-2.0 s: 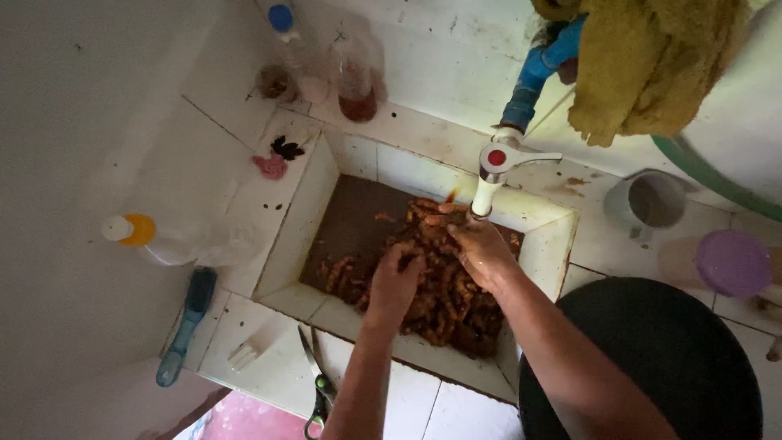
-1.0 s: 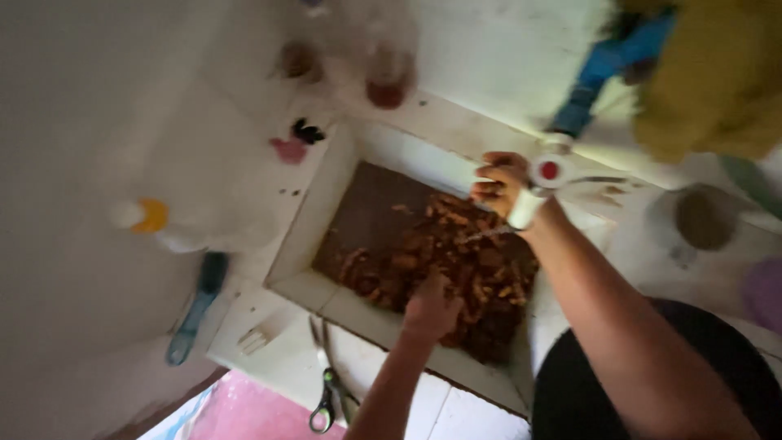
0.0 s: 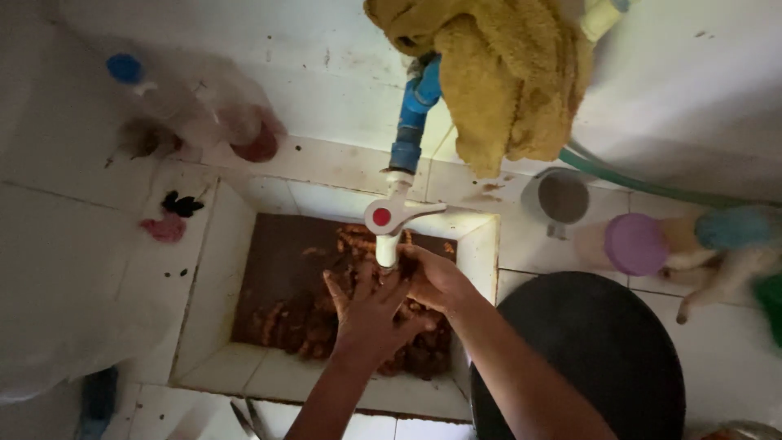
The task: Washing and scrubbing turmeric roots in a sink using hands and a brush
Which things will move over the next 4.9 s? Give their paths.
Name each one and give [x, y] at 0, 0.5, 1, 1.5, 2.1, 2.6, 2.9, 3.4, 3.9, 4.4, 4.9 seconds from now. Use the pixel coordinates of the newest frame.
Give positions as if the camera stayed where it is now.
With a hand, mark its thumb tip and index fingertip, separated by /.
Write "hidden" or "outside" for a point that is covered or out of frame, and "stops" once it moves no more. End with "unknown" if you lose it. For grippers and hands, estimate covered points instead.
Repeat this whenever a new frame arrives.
pile of turmeric roots: [373, 312] [373, 312] [373, 312] [365, 312] [368, 322] [370, 318] [373, 314] [363, 291] [384, 308] [383, 290] [387, 301]
left hand: [430, 322]/[410, 281] [407, 276]/[400, 285] [269, 258]/[263, 248] [300, 260]/[306, 248] [362, 334]/[337, 293] [366, 294]/[335, 252] [357, 337]/[351, 286] [310, 274]/[288, 249] [398, 307]/[370, 274] [372, 313]/[382, 257] [350, 311]/[341, 282]
right hand: [403, 247]/[392, 251] [564, 187]/[563, 182] [451, 241]/[441, 220] [340, 276]/[344, 265] [365, 331]/[364, 284] [365, 298]/[370, 270] [401, 339]/[380, 283] [368, 266]/[347, 220] [398, 291]/[398, 276] [379, 262]/[377, 245] [399, 300]/[408, 293]

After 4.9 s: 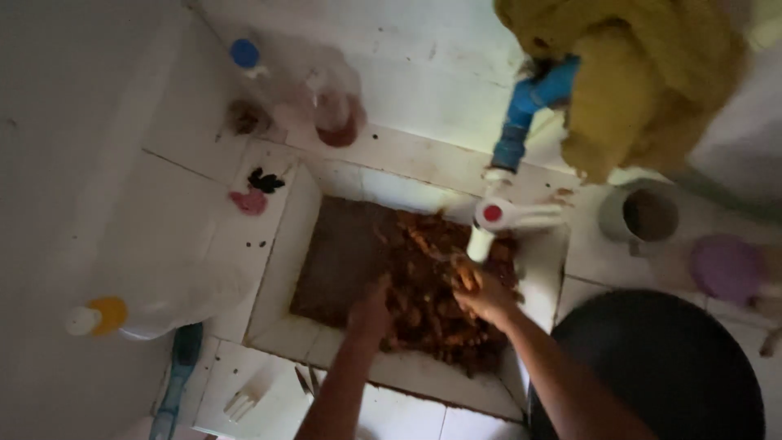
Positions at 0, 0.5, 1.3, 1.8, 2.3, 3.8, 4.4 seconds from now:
left hand: [401, 297]/[395, 269] [457, 223]/[455, 228] [449, 260]/[431, 228] [457, 258]/[438, 240] [441, 263]/[439, 260] [447, 260]/[443, 251] [437, 255]/[435, 254]
right hand: [452, 293]/[461, 288] [451, 236]/[469, 216] [446, 244]/[446, 242] [457, 241]/[454, 246] [457, 247]/[448, 254] [441, 283]/[450, 249] [431, 276]/[444, 242]

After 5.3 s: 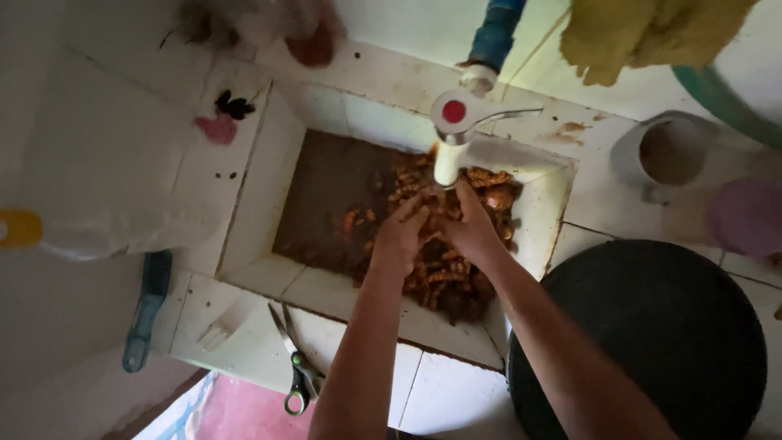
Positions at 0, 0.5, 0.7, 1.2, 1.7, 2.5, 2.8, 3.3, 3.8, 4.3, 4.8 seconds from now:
knobby turmeric root clump: hidden hidden hidden hidden hidden [442, 216] [439, 210] [434, 208] [423, 202] [434, 198] [428, 196]
left hand: [429, 205]/[419, 198] [446, 190]/[444, 182] [410, 211]/[400, 202] [400, 254]/[392, 224] [429, 224]/[418, 198] [429, 190]/[427, 180] [419, 177]/[423, 177] [417, 187]/[407, 184] [416, 202]/[406, 189] [411, 214]/[408, 190] [417, 209]/[413, 188]
right hand: [424, 211]/[452, 170] [435, 213]/[436, 184] [409, 200]/[424, 219] [413, 211]/[427, 203] [433, 206]/[432, 205] [446, 194]/[436, 210] [438, 196]/[439, 212] [431, 196]/[419, 202] [418, 213]/[423, 200] [434, 202]/[435, 176] [430, 185]/[432, 177]

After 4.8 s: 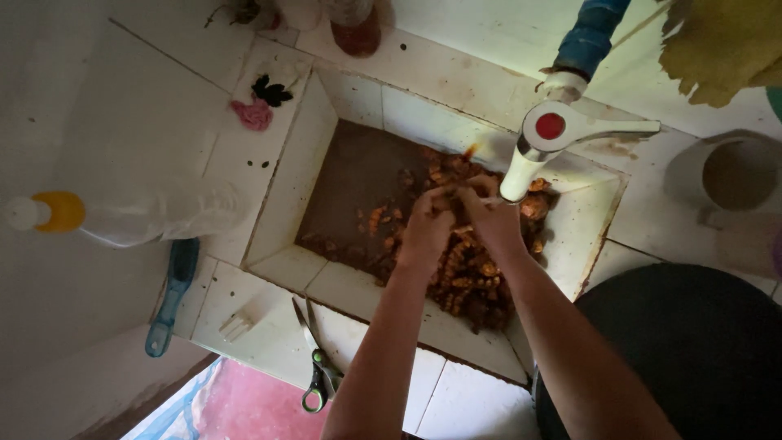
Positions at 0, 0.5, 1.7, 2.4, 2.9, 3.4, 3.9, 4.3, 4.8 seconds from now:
blue scrub brush: [172, 297] [172, 297] [369, 273] [444, 222] [439, 235] [433, 243] [439, 260] [433, 233] [434, 247]
knobby turmeric root clump: [462, 200] [461, 209] [459, 206] [470, 218] [470, 209] [463, 216] [468, 197] [467, 193] [463, 204]
left hand: [450, 213]/[446, 190] [460, 201]/[433, 192] [355, 280]/[360, 285] [437, 250]/[448, 211] [440, 256]/[447, 216] [432, 263]/[447, 225] [443, 270]/[448, 240] [438, 257]/[447, 219] [438, 261]/[444, 231]
right hand: [465, 189]/[466, 180] [453, 210]/[452, 190] [471, 173]/[452, 191] [470, 188]/[469, 204] [470, 191]/[472, 180] [454, 233]/[465, 185] [470, 198]/[480, 181] [470, 154]/[471, 175] [456, 194]/[456, 174]

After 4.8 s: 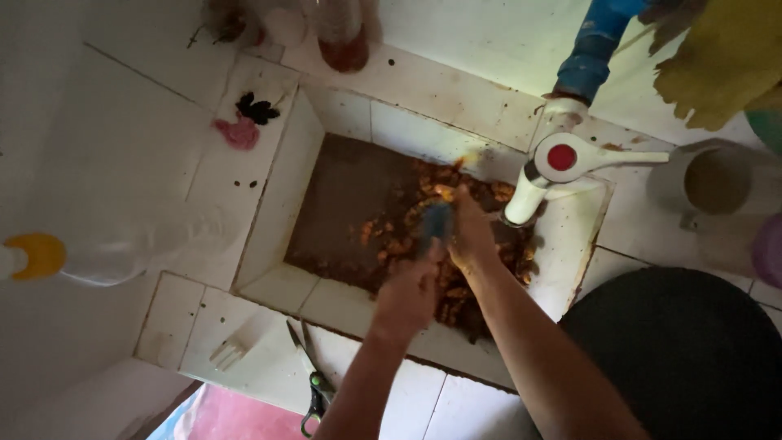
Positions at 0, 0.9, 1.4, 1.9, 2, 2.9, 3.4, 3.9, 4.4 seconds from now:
blue scrub brush: [424, 254] [433, 254] [424, 248] [410, 229] [401, 228] [439, 263] [413, 240] [421, 221] [447, 224]
knobby turmeric root clump: [450, 208] [459, 208] [455, 205] [454, 210] [448, 209] [461, 201] [456, 208] [456, 224] [470, 230]
left hand: [427, 266]/[432, 236] [433, 268]/[442, 233] [431, 265]/[436, 237] [416, 242]/[414, 207] [408, 242]/[407, 207] [443, 274]/[445, 236] [420, 256]/[413, 218] [427, 225]/[423, 193] [453, 226]/[447, 196]
right hand: [442, 199]/[441, 178] [459, 193]/[455, 190] [451, 176]/[452, 192] [467, 185]/[443, 201] [477, 182]/[441, 187] [445, 209]/[473, 174] [466, 179]/[456, 178] [473, 187]/[456, 192] [494, 202]/[480, 198]

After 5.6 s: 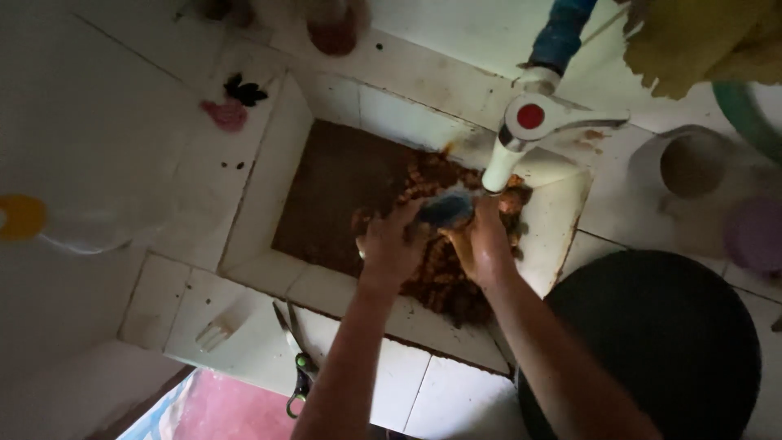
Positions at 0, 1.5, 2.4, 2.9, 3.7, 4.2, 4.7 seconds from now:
blue scrub brush: [413, 225] hidden [386, 201] [392, 184] [439, 190] [410, 213] [399, 210]
knobby turmeric root clump: [462, 225] [533, 210] [439, 211] [460, 221] [466, 216] [461, 218] [438, 205]
left hand: [425, 224]/[421, 200] [504, 188]/[495, 151] [434, 197]/[407, 195] [450, 181]/[419, 194] [475, 168]/[444, 176] [458, 205]/[427, 202] [425, 190]/[405, 203]
right hand: [465, 195]/[467, 186] [583, 167]/[553, 201] [430, 190]/[428, 198] [461, 202]/[451, 192] [478, 188]/[456, 182] [457, 203]/[453, 189] [459, 188]/[443, 183]

